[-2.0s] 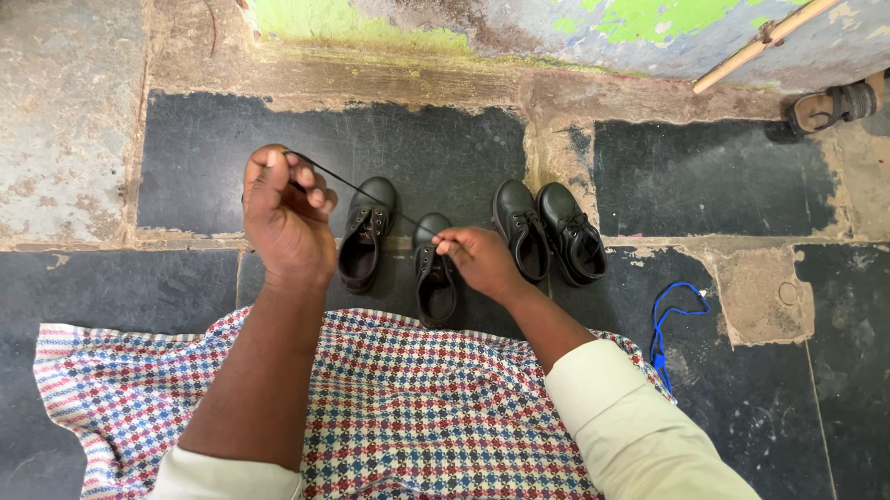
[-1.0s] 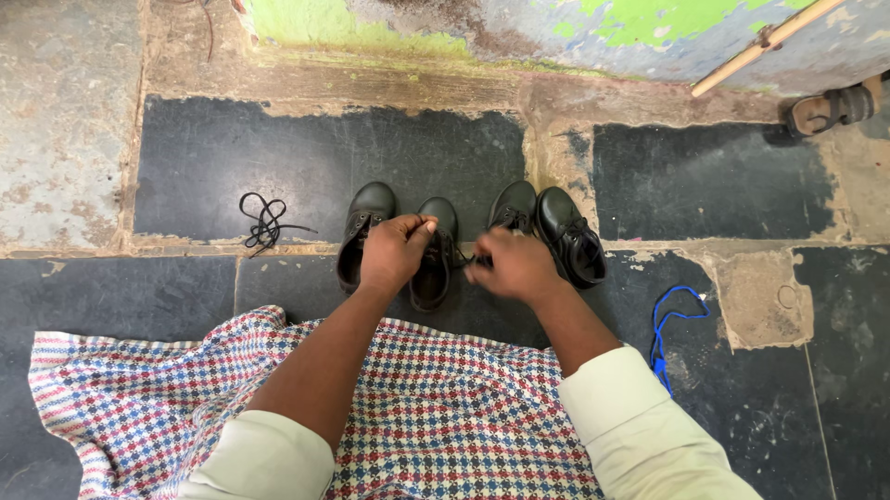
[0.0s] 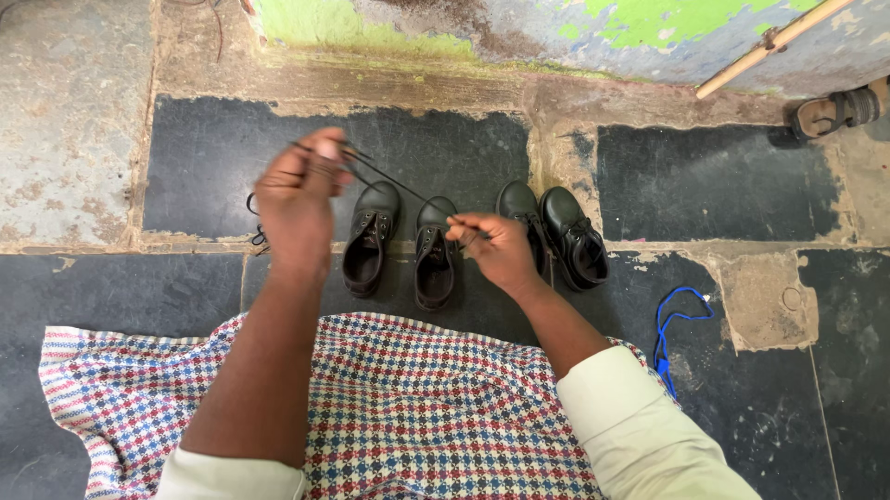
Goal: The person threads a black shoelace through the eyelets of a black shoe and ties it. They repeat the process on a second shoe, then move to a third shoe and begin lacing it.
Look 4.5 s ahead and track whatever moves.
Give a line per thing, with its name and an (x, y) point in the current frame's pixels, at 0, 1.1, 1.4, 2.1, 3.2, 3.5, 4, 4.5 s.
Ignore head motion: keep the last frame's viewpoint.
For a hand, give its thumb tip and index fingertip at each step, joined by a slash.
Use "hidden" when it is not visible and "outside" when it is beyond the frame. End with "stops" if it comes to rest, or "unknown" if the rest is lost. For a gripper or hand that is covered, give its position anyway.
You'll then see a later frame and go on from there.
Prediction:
black shoelace: (389, 181) (432, 239) (419, 204) (459, 241) (454, 261) (454, 258) (454, 257) (459, 253)
left hand: (332, 150)/(342, 143) (439, 247)/(434, 240) (391, 202)/(388, 205) (468, 244)/(466, 235) (444, 260)/(439, 261) (446, 254)/(443, 254) stops
right hand: (453, 232)/(446, 222) (439, 241)/(440, 232) (461, 228)/(457, 218) (457, 248)/(458, 236) (451, 269)/(461, 260) (452, 265)/(453, 258) (451, 267)/(450, 261) (459, 256)/(455, 259)

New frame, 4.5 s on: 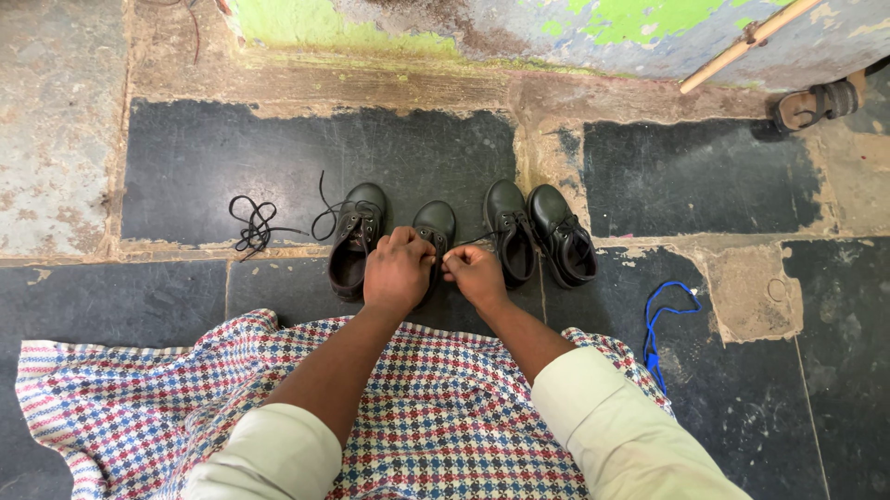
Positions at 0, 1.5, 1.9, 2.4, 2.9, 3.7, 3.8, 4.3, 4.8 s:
black shoelace: (445, 253) (472, 244) (472, 244) (469, 243) (449, 258) (553, 273) (568, 283) (459, 240) (421, 253)
left hand: (432, 258)/(431, 251) (464, 288)/(457, 284) (464, 290)/(459, 285) (474, 301)/(470, 295) (519, 307)/(522, 284) (428, 294)/(427, 291) (431, 292)/(432, 290) (423, 281)/(402, 272) (420, 289)/(400, 288)
right hand: (445, 256)/(442, 259) (545, 237)/(547, 234) (541, 250)/(539, 226) (540, 259)/(547, 259) (494, 307)/(477, 283) (624, 281)/(645, 308) (637, 292)/(659, 319) (481, 223)/(482, 210) (423, 250)/(428, 240)

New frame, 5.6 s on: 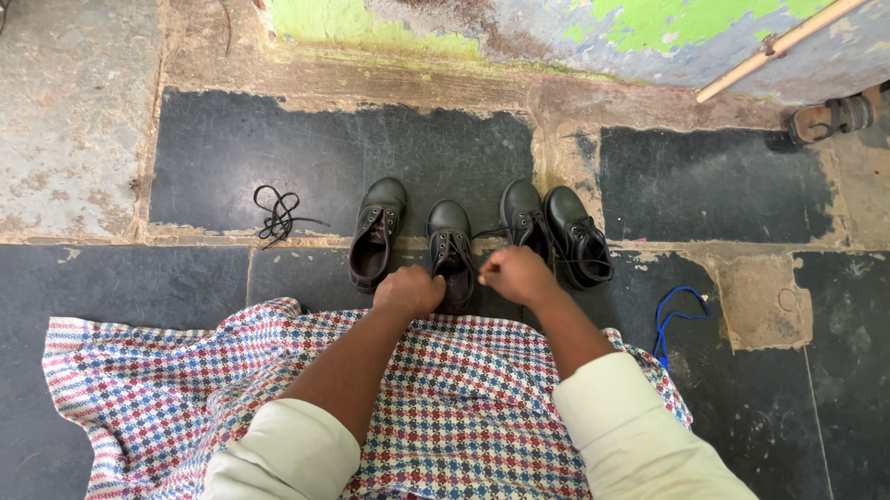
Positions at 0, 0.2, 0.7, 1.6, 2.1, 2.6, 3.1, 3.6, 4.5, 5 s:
black shoelace: (470, 258) (481, 264) (442, 243) (454, 243) (442, 248) (441, 250) (438, 247) (458, 240) (446, 249) (452, 244)
left hand: (440, 278)/(421, 286) (441, 277)/(421, 286) (445, 275)/(423, 267) (446, 277)/(423, 265) (448, 277)/(425, 265) (448, 269)/(432, 251) (443, 271)/(430, 248) (446, 266)/(435, 248) (442, 264)/(432, 241) (448, 247)/(448, 240)
right hand: (481, 281)/(485, 275) (513, 300)/(518, 293) (441, 236)/(449, 220) (464, 236)/(460, 229) (456, 245)/(448, 238) (451, 252)/(443, 243) (447, 252)/(433, 228) (470, 241)/(466, 230) (452, 253)/(457, 247) (455, 246)/(459, 243)

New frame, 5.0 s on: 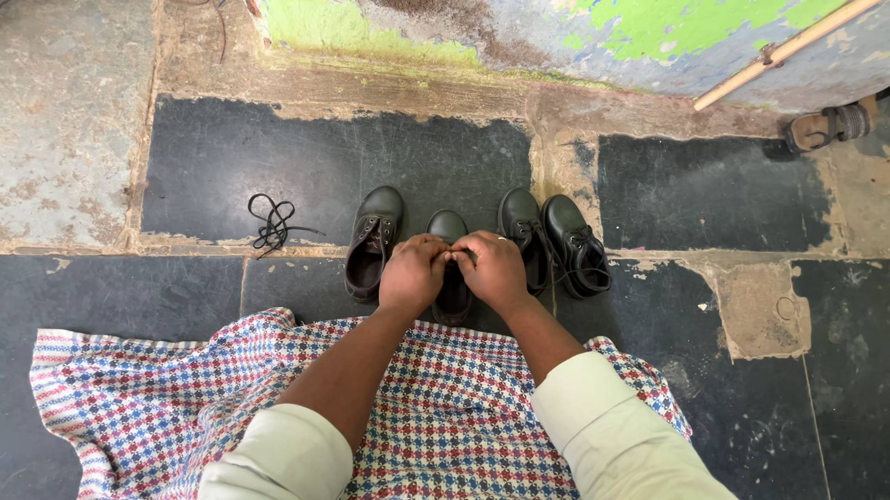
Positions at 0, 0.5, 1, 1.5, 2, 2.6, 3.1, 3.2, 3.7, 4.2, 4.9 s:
black shoelace: (451, 251) (457, 255) (457, 254) (457, 251) (454, 253) (454, 254) (457, 245) (456, 245) (471, 238) (491, 233) (497, 232)
left hand: (447, 254)/(446, 247) (446, 255)/(443, 253) (451, 257)/(445, 256) (450, 250)/(444, 249) (448, 250)/(443, 248) (449, 249)/(445, 246) (452, 251)/(448, 247) (451, 251)/(446, 247) (442, 308)/(407, 261) (440, 305)/(415, 290) (449, 301)/(419, 292)
right hand: (454, 253)/(457, 250) (457, 267)/(468, 254) (462, 255)/(459, 252) (461, 252)/(461, 249) (458, 261)/(459, 253) (457, 265)/(463, 239) (466, 245)/(461, 235) (464, 243)/(462, 234) (486, 223)/(483, 220) (540, 200)/(538, 198) (544, 184)/(543, 181)

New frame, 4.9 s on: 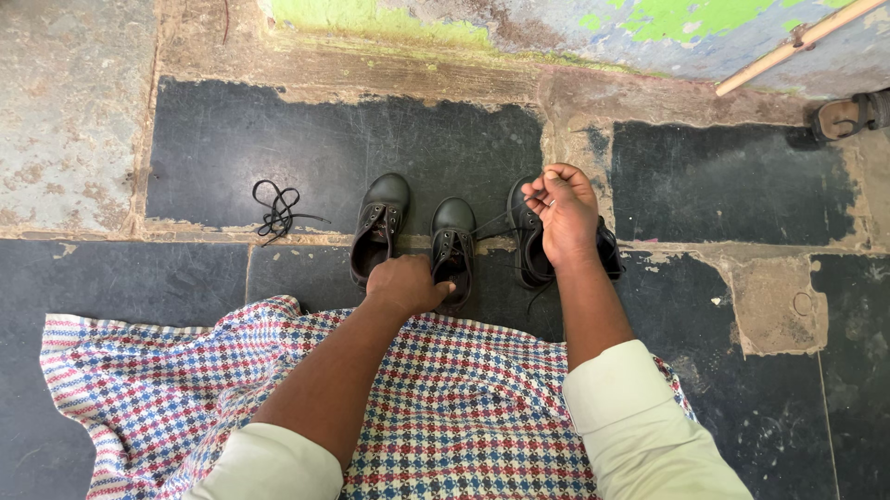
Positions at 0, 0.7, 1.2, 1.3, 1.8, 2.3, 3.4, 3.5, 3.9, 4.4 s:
black shoelace: (501, 222) (468, 231) (452, 242) (452, 242) (455, 232) (456, 234) (500, 230) stops
left hand: (451, 291)/(421, 282) (446, 291)/(423, 282) (446, 291)/(423, 285) (447, 292)/(423, 284) (449, 278)/(421, 260) (452, 239)/(451, 232) (455, 253)/(444, 257) stops
right hand: (550, 174)/(549, 171) (476, 209)/(471, 199) (457, 231)/(454, 229) (457, 231)/(455, 228) (451, 223)/(451, 217) (461, 222)/(460, 218) (552, 211)/(551, 204) stops

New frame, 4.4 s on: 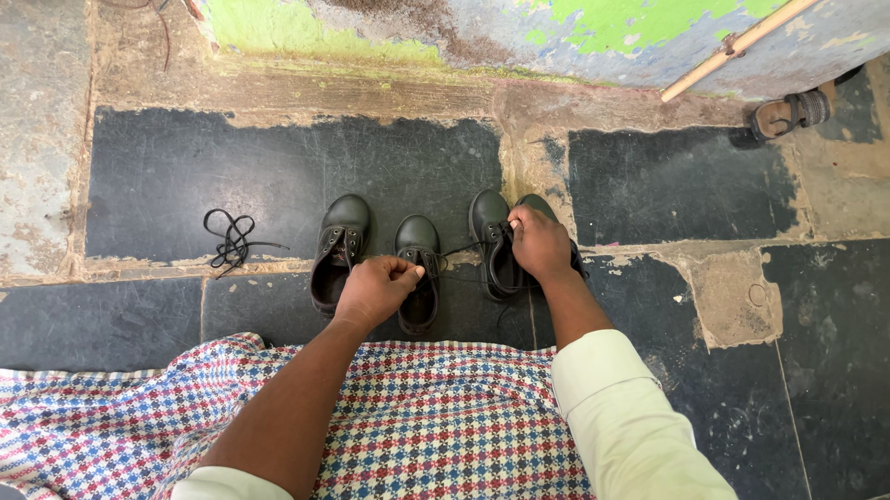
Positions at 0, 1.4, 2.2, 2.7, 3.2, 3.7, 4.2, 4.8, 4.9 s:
black shoelace: (466, 247) (423, 259) (422, 258) (419, 257) (417, 259) (434, 248) stops
left hand: (422, 273)/(411, 279) (415, 287)/(400, 257) (409, 285)/(404, 253) stops
right hand: (514, 222)/(514, 218) (428, 258)/(433, 253) (428, 261)/(430, 255) (421, 256)/(422, 251) (424, 262)/(424, 257) (439, 237)/(438, 233) (447, 229)/(446, 228) (444, 233)/(442, 230) (443, 235)/(441, 231)

